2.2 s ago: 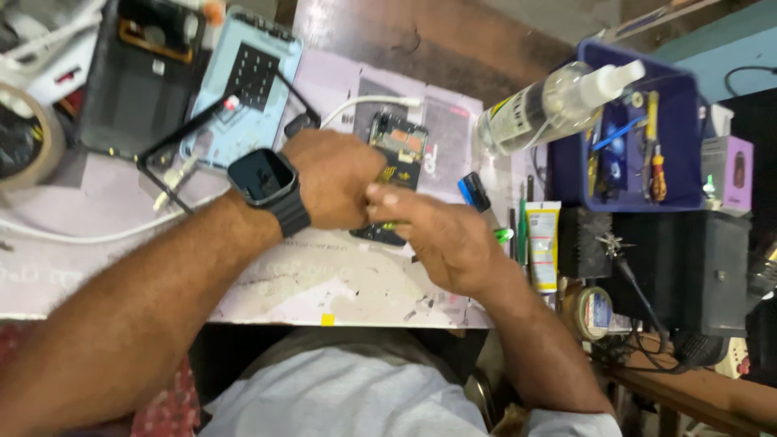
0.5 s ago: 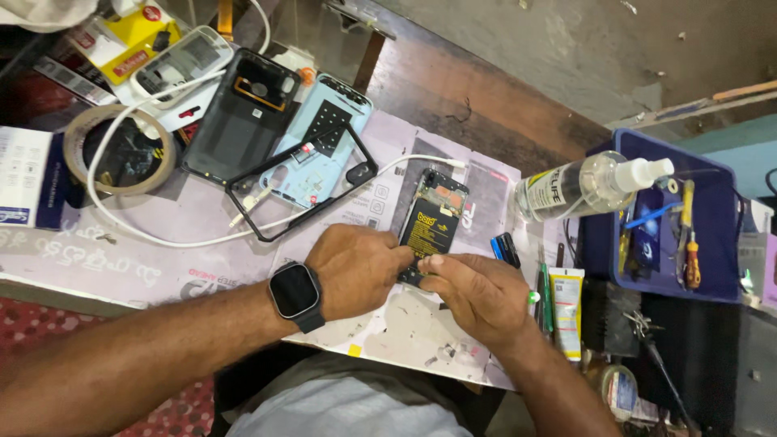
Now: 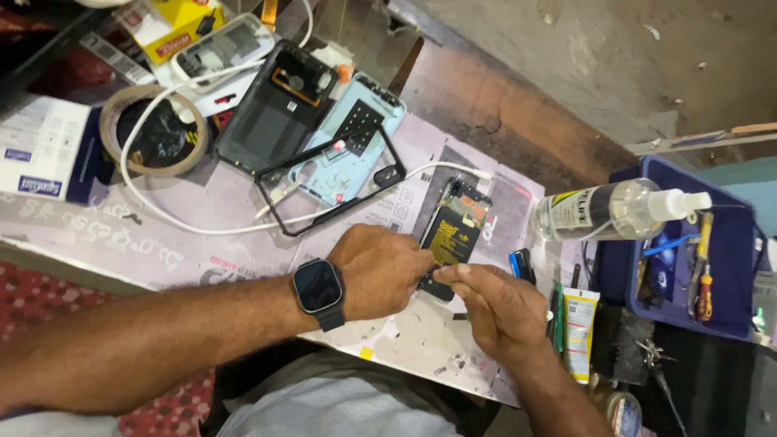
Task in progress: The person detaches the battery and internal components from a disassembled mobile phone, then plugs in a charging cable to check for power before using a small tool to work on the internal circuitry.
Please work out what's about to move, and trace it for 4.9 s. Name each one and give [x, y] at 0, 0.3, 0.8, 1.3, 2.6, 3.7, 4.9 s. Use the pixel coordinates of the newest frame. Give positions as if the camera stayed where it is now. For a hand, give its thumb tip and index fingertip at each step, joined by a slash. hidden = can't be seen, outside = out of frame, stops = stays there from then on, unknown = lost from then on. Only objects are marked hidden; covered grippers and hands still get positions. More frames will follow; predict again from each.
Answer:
thin yellow-green screwdriver: hidden [445, 261] hidden hidden [416, 164] [500, 225] [494, 224]
left hand: [410, 280]/[413, 275] [410, 276]/[411, 273] [412, 276]/[404, 274] [414, 278]/[408, 269] [426, 305]/[418, 301] [425, 235]/[417, 220] [418, 232]/[409, 233]
right hand: [457, 282]/[463, 265] [458, 278]/[463, 259] [460, 283]/[455, 271] [448, 279]/[457, 264] [407, 163]/[423, 129] [493, 224]/[527, 195] [488, 223]/[519, 191]

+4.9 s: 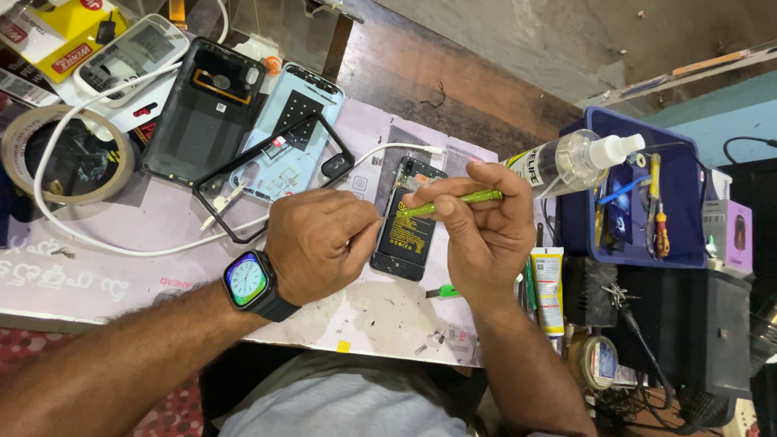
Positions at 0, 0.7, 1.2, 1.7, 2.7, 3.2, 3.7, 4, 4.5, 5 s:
thin yellow-green screwdriver: [452, 203] [446, 208] [459, 242] [444, 259] [436, 259] [429, 265] [415, 267] [406, 269] hidden hidden
left hand: [379, 222]/[369, 225] [375, 222]/[356, 229] [373, 251]/[362, 240] [366, 259]/[362, 254] [374, 254]/[364, 250] [373, 254]/[367, 250] [363, 265]/[378, 244] [365, 263]/[368, 240] [367, 264]/[385, 239] [366, 265]/[387, 237]
right hand: [446, 203]/[471, 165] [435, 208]/[462, 173] [452, 244]/[477, 219] [437, 258]/[461, 232] [428, 259]/[449, 234] [416, 267]/[433, 239] [396, 279]/[400, 255] [410, 268]/[404, 247] stops

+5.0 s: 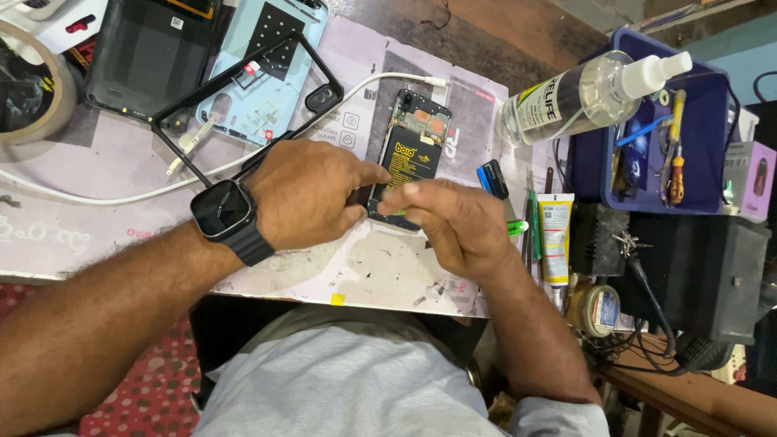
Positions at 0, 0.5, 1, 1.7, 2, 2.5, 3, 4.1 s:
thin yellow-green screwdriver: hidden hidden hidden [416, 214] [415, 214] [414, 214] [413, 219] [433, 211]
right hand: [410, 210]/[408, 186] [404, 218]/[406, 187] [406, 217]/[408, 190] [398, 215]/[407, 187] [404, 214]/[408, 183] [408, 220]/[411, 187] [392, 232]/[414, 190] [412, 206]/[439, 172]

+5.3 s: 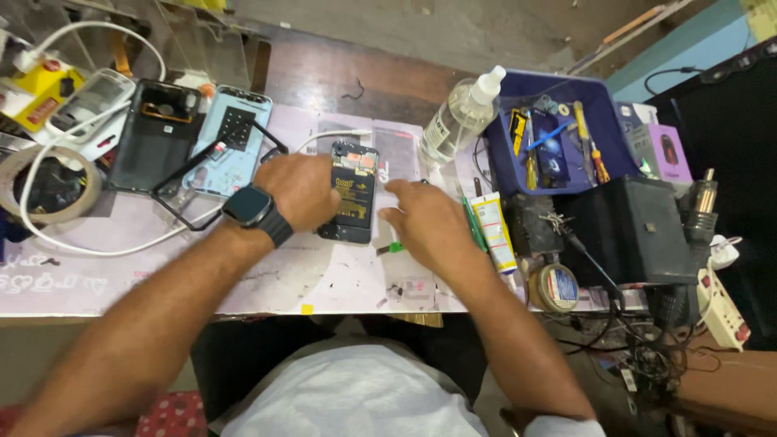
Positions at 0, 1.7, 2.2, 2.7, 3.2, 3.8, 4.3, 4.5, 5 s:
white charger adapter: hidden hidden [752, 243] outside [659, 321] outside outside [761, 293] [743, 283]
white charging cable: hidden hidden [722, 293] outside [579, 313] [639, 368] [634, 336] [618, 330] [606, 327]
left hand: [329, 187]/[321, 185] [434, 279]/[424, 238] [471, 291]/[484, 253] [546, 370]/[564, 328] [551, 323]/[549, 325] outside/[530, 432] [510, 407]/[512, 403] [503, 398]/[506, 395] [498, 387]/[493, 383]
right hand: [382, 213]/[387, 189] [645, 356]/[646, 360] [736, 258]/[758, 232] outside [610, 305]/[656, 276] outside [775, 305]/outside [747, 299]/[757, 284] [719, 294]/[733, 278]

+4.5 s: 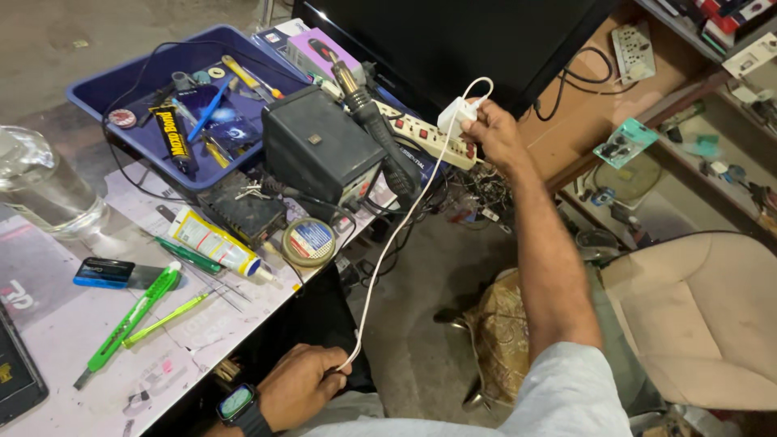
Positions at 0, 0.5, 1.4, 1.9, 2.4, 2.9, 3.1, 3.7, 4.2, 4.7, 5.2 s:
opened phone with exposed battery: [15, 370] [15, 370] [15, 370] [15, 370] [15, 370] [15, 370] [15, 370] outside [11, 338] outside outside
white charger adapter: [458, 117] [446, 118] [429, 126] stops
white charging cable: [395, 233] [391, 236] [378, 232] [398, 262] [353, 268] [314, 290] [341, 272] [344, 267] [353, 266] [307, 304] [240, 328]
left hand: [341, 382]/[344, 375] [340, 371]/[336, 371] [368, 355]/[371, 357] [390, 330]/[392, 336] [333, 401]/[320, 375] [231, 388]/[230, 389] [66, 354]/[11, 366] outside [19, 340]/outside outside outside
right hand: [464, 124]/[462, 107] [450, 135]/[449, 114] [382, 372]/[348, 377] [396, 241]/[362, 238] [357, 282]/[327, 289] [233, 353]/[222, 347] [240, 317]/[225, 303] [143, 410]/[125, 376] [168, 365]/[160, 360] [106, 329]/[94, 322] [11, 371]/[18, 344]

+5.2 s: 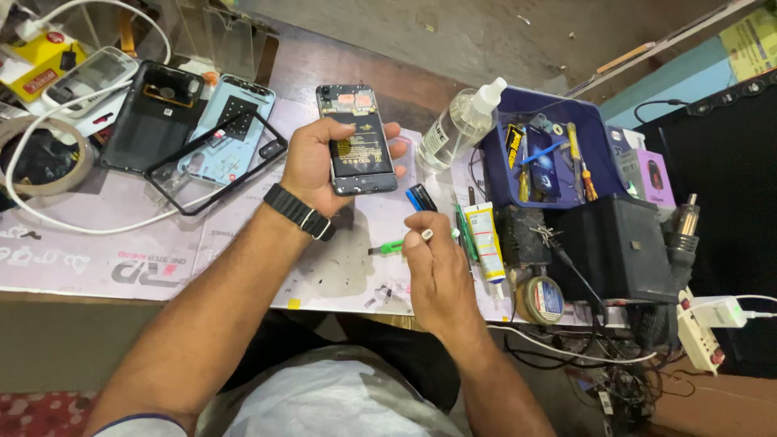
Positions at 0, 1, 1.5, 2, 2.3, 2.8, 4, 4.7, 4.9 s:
opened phone with exposed battery: [356, 138] [357, 136] [399, 189] [418, 200] [412, 202] [367, 149] [363, 149] [351, 129] [349, 131]
white charging cable: [577, 356] [575, 333] [599, 342] [608, 351] [599, 356] [570, 339] [565, 318] [576, 322] [577, 324]
left hand: [347, 127]/[376, 113] [344, 123]/[365, 108] [384, 195]/[426, 188] [405, 217]/[439, 206] [400, 215]/[433, 207] [359, 145]/[375, 124] [358, 145]/[380, 128] [365, 151]/[377, 118] [369, 146]/[376, 119]
right hand: [411, 236]/[412, 220] [404, 227]/[400, 211] [474, 188]/[490, 153] [485, 186]/[485, 156] [461, 194]/[454, 183] [401, 226]/[408, 205] [383, 219]/[395, 207] [390, 215]/[400, 208] [389, 214]/[398, 206]

